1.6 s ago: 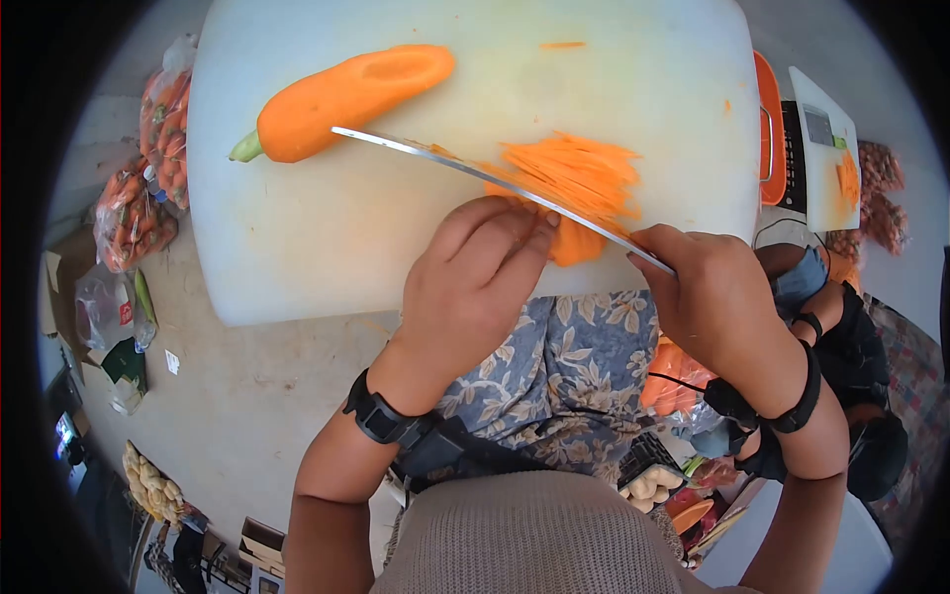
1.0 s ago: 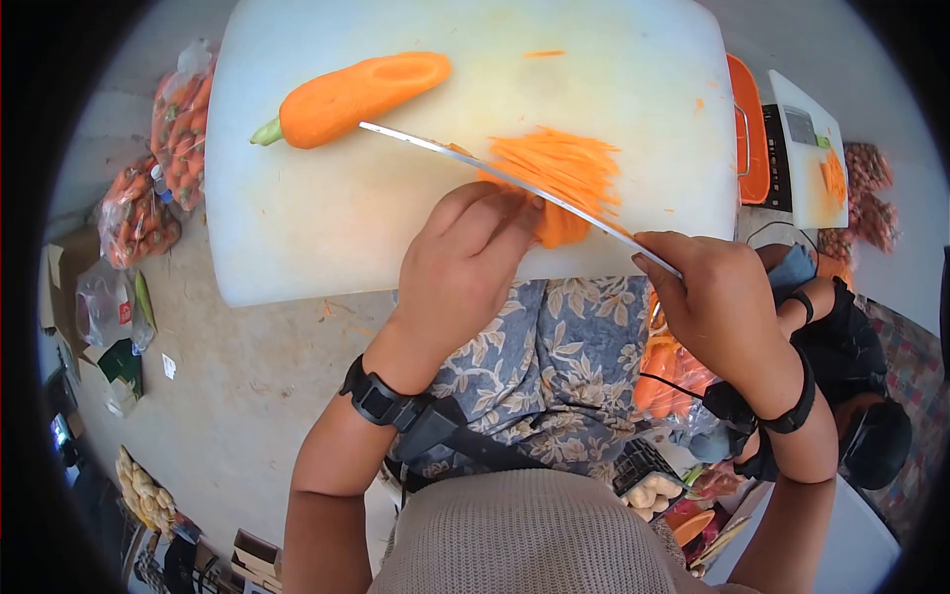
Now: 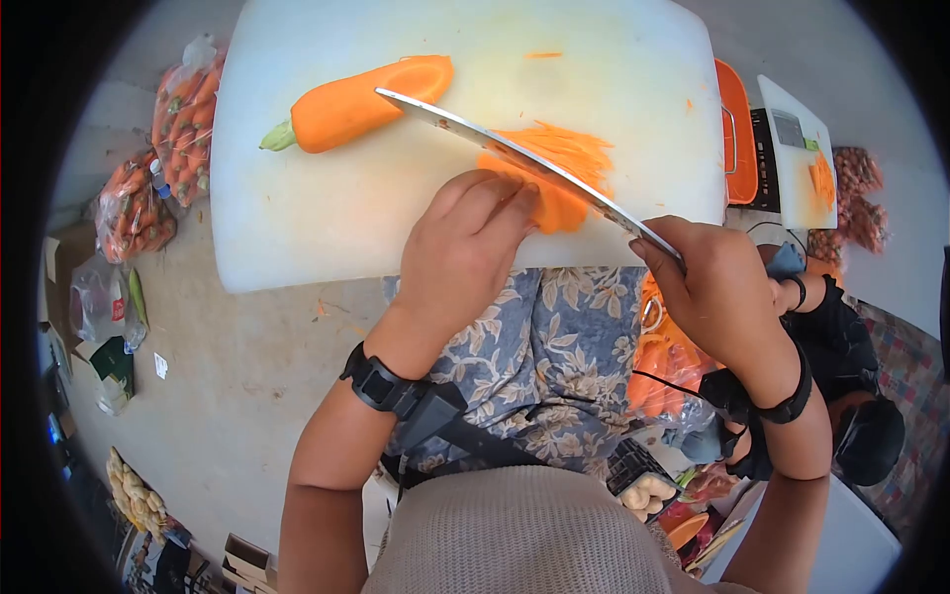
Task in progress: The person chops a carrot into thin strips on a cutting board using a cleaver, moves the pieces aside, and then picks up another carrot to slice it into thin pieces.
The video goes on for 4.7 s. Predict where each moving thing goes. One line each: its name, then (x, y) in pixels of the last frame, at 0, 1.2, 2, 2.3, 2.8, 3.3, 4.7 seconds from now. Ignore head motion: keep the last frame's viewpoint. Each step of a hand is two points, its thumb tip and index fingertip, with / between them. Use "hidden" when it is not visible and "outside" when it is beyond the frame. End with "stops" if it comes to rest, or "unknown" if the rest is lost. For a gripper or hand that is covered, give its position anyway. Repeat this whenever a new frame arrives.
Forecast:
steel cleaver: (530, 162) (498, 140) (545, 179) (508, 160) (530, 177) (509, 183) (504, 118)
partly cut carrot with green stem: (361, 102) (291, 104) (375, 108) (355, 111) (332, 112) stops
right hand: (647, 249)/(650, 240) (606, 222)/(623, 221) (659, 258)/(660, 249) (613, 235)/(624, 231) (647, 262)/(650, 250) (637, 258)/(639, 248) (596, 210)/(613, 220)

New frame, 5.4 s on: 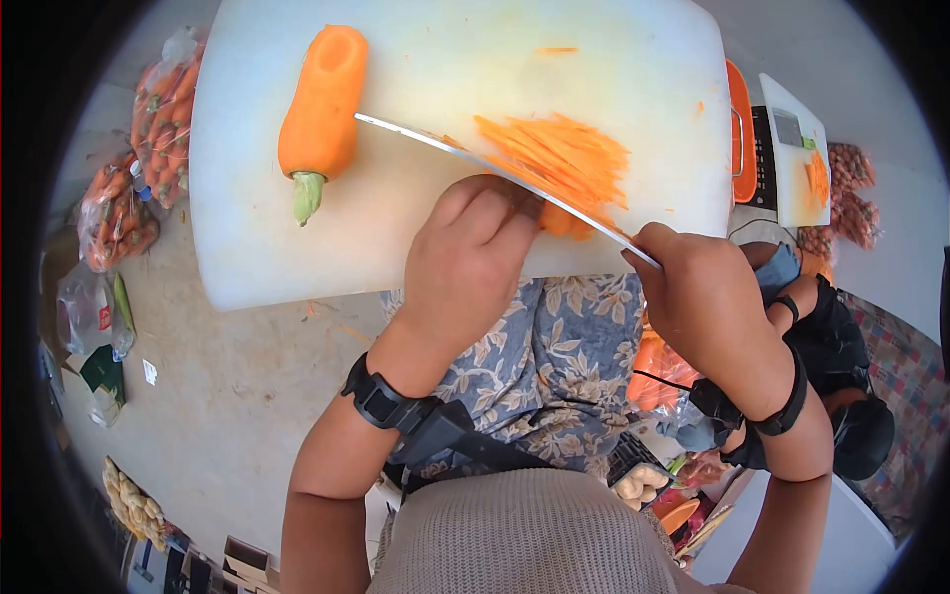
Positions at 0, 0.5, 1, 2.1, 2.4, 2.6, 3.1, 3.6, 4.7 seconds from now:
steel cleaver: (512, 178) (510, 140) (527, 167) (527, 161) (519, 123) (529, 135) (538, 157) (549, 143) (517, 127)
stack of carrot slices and strips: (557, 180) (559, 183) (559, 181) (557, 184) (551, 200) stops
right hand: (645, 267)/(649, 260) (625, 248)/(644, 250) (642, 265)/(661, 269) (631, 264)/(654, 269) (604, 232)/(624, 240) (639, 253)/(658, 259) (640, 270)/(662, 276) (630, 260)/(642, 263) (605, 242)/(625, 250)

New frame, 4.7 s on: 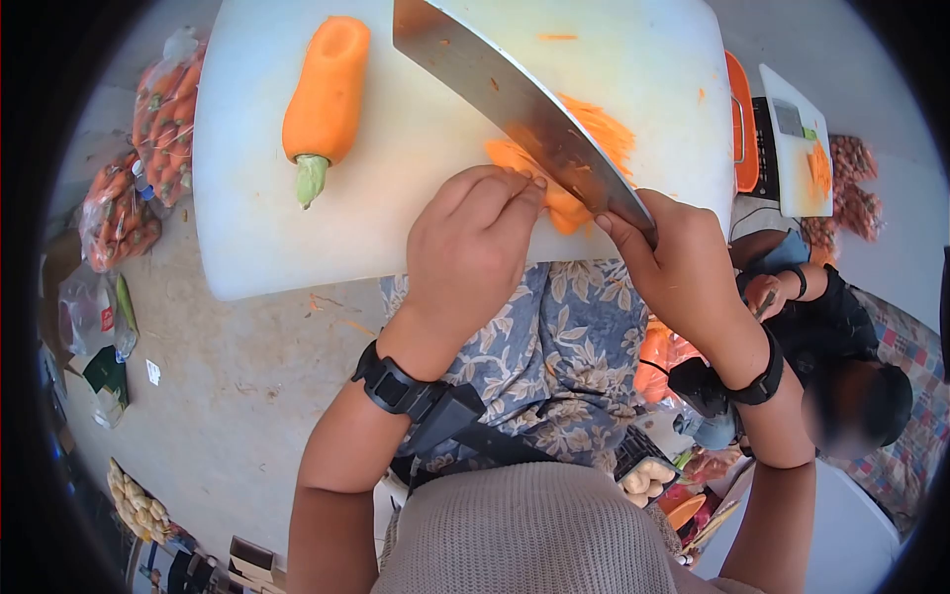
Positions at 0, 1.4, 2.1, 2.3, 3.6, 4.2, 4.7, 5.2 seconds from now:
steel cleaver: (520, 111) (531, 140) (512, 115) (528, 111) (542, 121) (522, 133) (547, 117) (548, 147)
stack of carrot slices and strips: (554, 184) (566, 164) (566, 162) (553, 179) (553, 182) (568, 157) (549, 175) (576, 158)
right hand: (611, 225)/(631, 233) (633, 261)/(657, 271) (595, 223)/(616, 232) (609, 227)/(630, 241) (623, 250)/(645, 265) (608, 245)/(629, 254) (624, 245)/(645, 257) (629, 261)/(649, 267)

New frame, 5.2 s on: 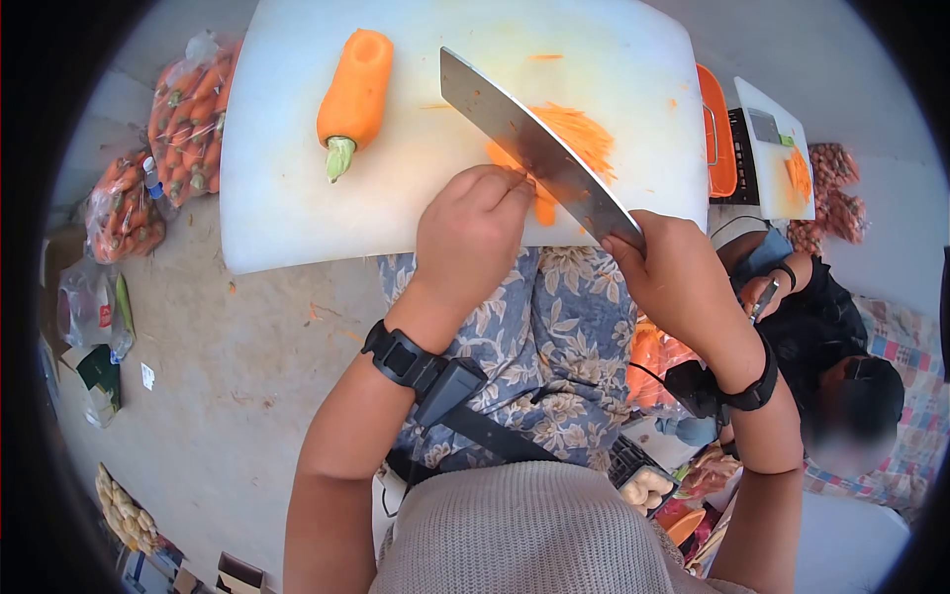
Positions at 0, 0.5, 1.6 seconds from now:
steel cleaver: (537, 146) (505, 108) (570, 143)
left hand: (516, 203)/(526, 186) (523, 200)/(527, 182) (503, 180)/(494, 145)
right hand: (611, 240)/(630, 247) (574, 207)/(592, 212) (608, 239)/(617, 246)

